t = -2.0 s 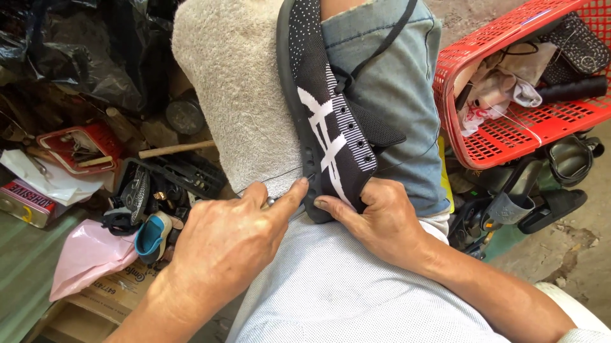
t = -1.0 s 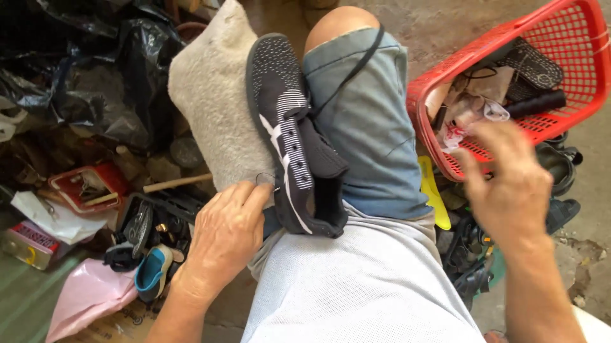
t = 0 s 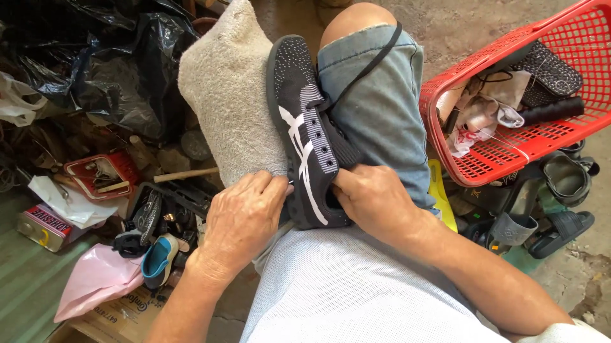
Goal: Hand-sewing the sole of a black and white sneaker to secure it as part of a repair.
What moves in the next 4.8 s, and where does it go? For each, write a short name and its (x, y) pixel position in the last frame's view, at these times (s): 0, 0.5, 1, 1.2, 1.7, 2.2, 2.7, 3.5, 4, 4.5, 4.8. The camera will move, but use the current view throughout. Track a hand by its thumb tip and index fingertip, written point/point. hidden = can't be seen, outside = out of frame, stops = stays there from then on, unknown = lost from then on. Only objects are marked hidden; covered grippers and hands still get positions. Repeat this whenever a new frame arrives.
black and white sneaker: (309, 138) (313, 136) (325, 138) (324, 137) (321, 137) (319, 143) (319, 143) (324, 145) (324, 141) stops
metal stitching awl: (287, 185) (279, 185) (235, 214) (226, 212) (252, 247) (252, 243) (253, 240) (276, 236) (290, 234) (303, 232) (304, 232)
thin black sewing thread: (276, 173) (278, 175) (271, 196) (276, 187) (282, 215) (285, 227) hidden hidden hidden (444, 190) (451, 203)
left hand: (287, 189)/(282, 194) (290, 193)/(263, 198) (265, 217)/(228, 229) (256, 204)/(246, 218) (286, 232)/(279, 234) (277, 226)/(259, 257) (270, 234)/(271, 233) (173, 248)/(160, 242) (301, 207)/(305, 192) (311, 202)/(316, 188) (312, 203)/(319, 188)
right hand: (340, 180)/(341, 190) (338, 187)/(350, 195) (380, 181)/(400, 194) (409, 176)/(418, 170) (318, 223)/(354, 199) (340, 215)/(352, 198) (363, 202)/(378, 205) (449, 158)/(463, 174) (491, 142)/(480, 167) (506, 146)/(500, 169) (499, 168)/(507, 191)

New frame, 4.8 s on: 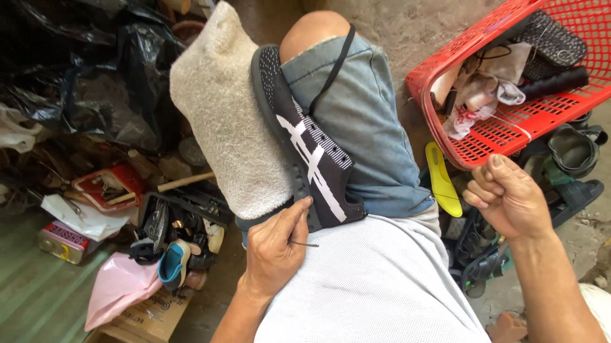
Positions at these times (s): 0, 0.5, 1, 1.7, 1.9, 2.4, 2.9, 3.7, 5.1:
black and white sneaker: (305, 146) (306, 153) (302, 147) (302, 143) (301, 142) (300, 137) (296, 139) (293, 150) (292, 149)
metal stitching awl: (296, 243) (289, 229) (281, 216) (282, 211) (282, 209) (262, 223) (275, 198) (275, 204) hidden
thin black sewing thread: (444, 196) (348, 197) (264, 198) (264, 198) (264, 198) (264, 198) hidden hidden hidden
left hand: (302, 213)/(307, 199) (258, 238)/(246, 215) (266, 250)/(275, 222) (266, 250)/(274, 219) (266, 249)/(276, 217) (276, 233)/(288, 200) (267, 213)/(272, 198) (258, 215)/(267, 215) (258, 210)/(265, 210)
right hand: (491, 159)/(500, 182) (356, 228)/(360, 197) (306, 227)/(350, 221) (307, 223)/(348, 223) (308, 222)/(349, 222) (306, 217)/(340, 220) (367, 201)/(364, 189) (382, 268)/(379, 270) (332, 150)/(324, 134)

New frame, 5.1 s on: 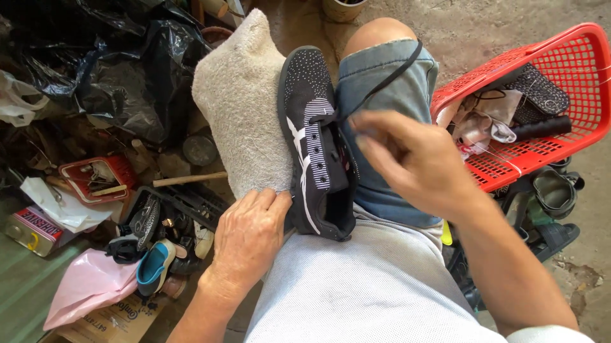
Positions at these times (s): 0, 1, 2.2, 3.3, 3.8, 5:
black and white sneaker: (315, 148) (314, 150) (318, 150) (329, 142) stops
metal stitching awl: hidden hidden hidden (186, 234) (240, 215) (276, 305)
thin black sewing thread: hidden hidden hidden (263, 201) (279, 195) (300, 253)
left hand: (275, 203)/(282, 204) (268, 210)/(279, 215) (285, 209)/(287, 212) (229, 235)/(169, 258) (269, 206)/(262, 215) (313, 286)/(281, 312)
right hand: (364, 145)/(357, 130) (388, 62)/(396, 54) (340, 193)/(335, 196) (353, 194)/(355, 199) (437, 179)/(424, 165) (324, 228)/(358, 213)

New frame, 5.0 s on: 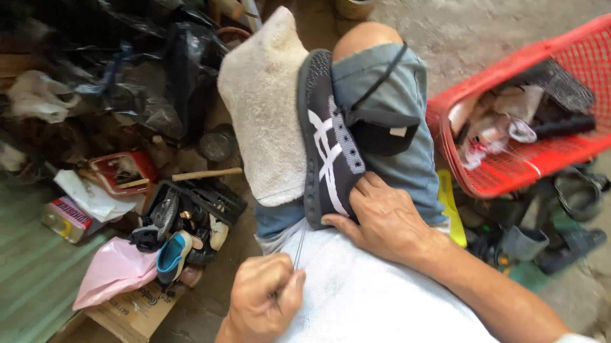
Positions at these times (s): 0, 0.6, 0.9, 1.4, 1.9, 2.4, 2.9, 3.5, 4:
black and white sneaker: (332, 145) (333, 149) (334, 148) (334, 148) (332, 144) (329, 146) (331, 147) (330, 146) (360, 231)
metal stitching awl: (275, 293) (293, 239) (300, 218) (303, 216) (294, 207) (295, 217) (290, 227) (304, 220) hidden
thin black sewing thread: (300, 246) (288, 196) (298, 199) (297, 192) (297, 185) (297, 191) (284, 193) (291, 190) hidden
left hand: (309, 277)/(279, 301) (276, 221)/(271, 214) (293, 207)/(289, 203) (299, 217)/(288, 220) (277, 204)/(285, 201) (280, 214)/(290, 192) (285, 219)/(303, 200) (286, 216)/(296, 201) (311, 239)/(289, 266)
right hand: (326, 224)/(360, 210) (393, 211)/(381, 200) (501, 185)/(490, 187) (437, 184)/(434, 163) (366, 197)/(360, 184) (357, 194)/(362, 192) (372, 192)/(371, 198) (372, 195)/(367, 192) (390, 219)/(372, 209)

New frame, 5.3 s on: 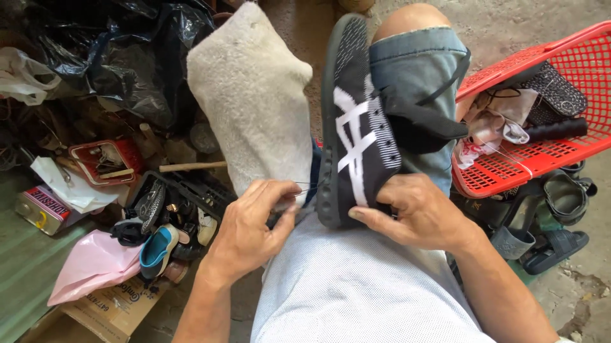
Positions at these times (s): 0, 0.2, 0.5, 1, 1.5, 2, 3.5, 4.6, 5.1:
black and white sneaker: (357, 131) (350, 136) (348, 121) (349, 138) (341, 139) (345, 144) (344, 138) (343, 144) (338, 140)
metal stitching awl: (284, 210) (282, 214) (294, 208) (295, 198) (144, 270) hidden (291, 236) (306, 207) (316, 198)
thin black sewing thread: (303, 186) (298, 190) (297, 185) hidden hidden hidden hidden (280, 189) (280, 189)
left hand: (294, 206)/(296, 193) (296, 198)/(290, 198) (297, 192)/(286, 197) (301, 192)/(305, 190) (177, 266)/(178, 266) (134, 257)/(116, 254) (300, 216)/(296, 196) (285, 239)/(298, 212) (295, 222)/(312, 199)
right hand: (354, 213)/(400, 216) (346, 218)/(389, 219) (341, 217)/(386, 220) (345, 207)/(380, 215) (346, 210)/(372, 203) (456, 176)/(473, 184) (384, 199)/(371, 189) (335, 221)/(354, 228) (334, 217)/(365, 225)

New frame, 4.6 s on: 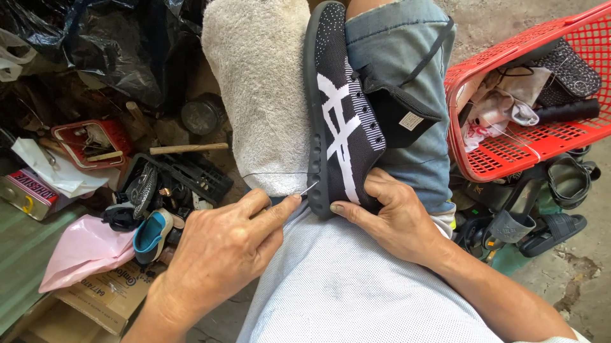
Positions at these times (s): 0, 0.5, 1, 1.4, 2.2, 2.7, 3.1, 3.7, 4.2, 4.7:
metal stitching awl: (304, 191) (314, 182) (299, 193) (301, 189) (304, 179) (305, 178) (242, 188) (224, 190) (295, 175) hidden
thin black sewing thread: (272, 173) (272, 173) (272, 173) hidden hidden hidden (279, 183) (281, 171) (289, 200) (299, 238)
left hand: (280, 227)/(295, 197) (291, 208)/(310, 183) (303, 202)/(323, 173) (291, 201)/(310, 188) (290, 185)/(287, 199) (301, 185)/(292, 191) (271, 196)/(214, 209) (254, 181)/(247, 197) (280, 172)/(285, 170) (315, 261)/(285, 288)
right hand: (335, 206)/(356, 214) (334, 202)/(368, 210) (333, 199)/(336, 195) (364, 209)/(360, 194) (377, 205)/(368, 197) (352, 180)/(354, 181) (361, 179)/(358, 181) (480, 157)/(477, 133) (337, 232)/(354, 185) (329, 217)/(365, 200)

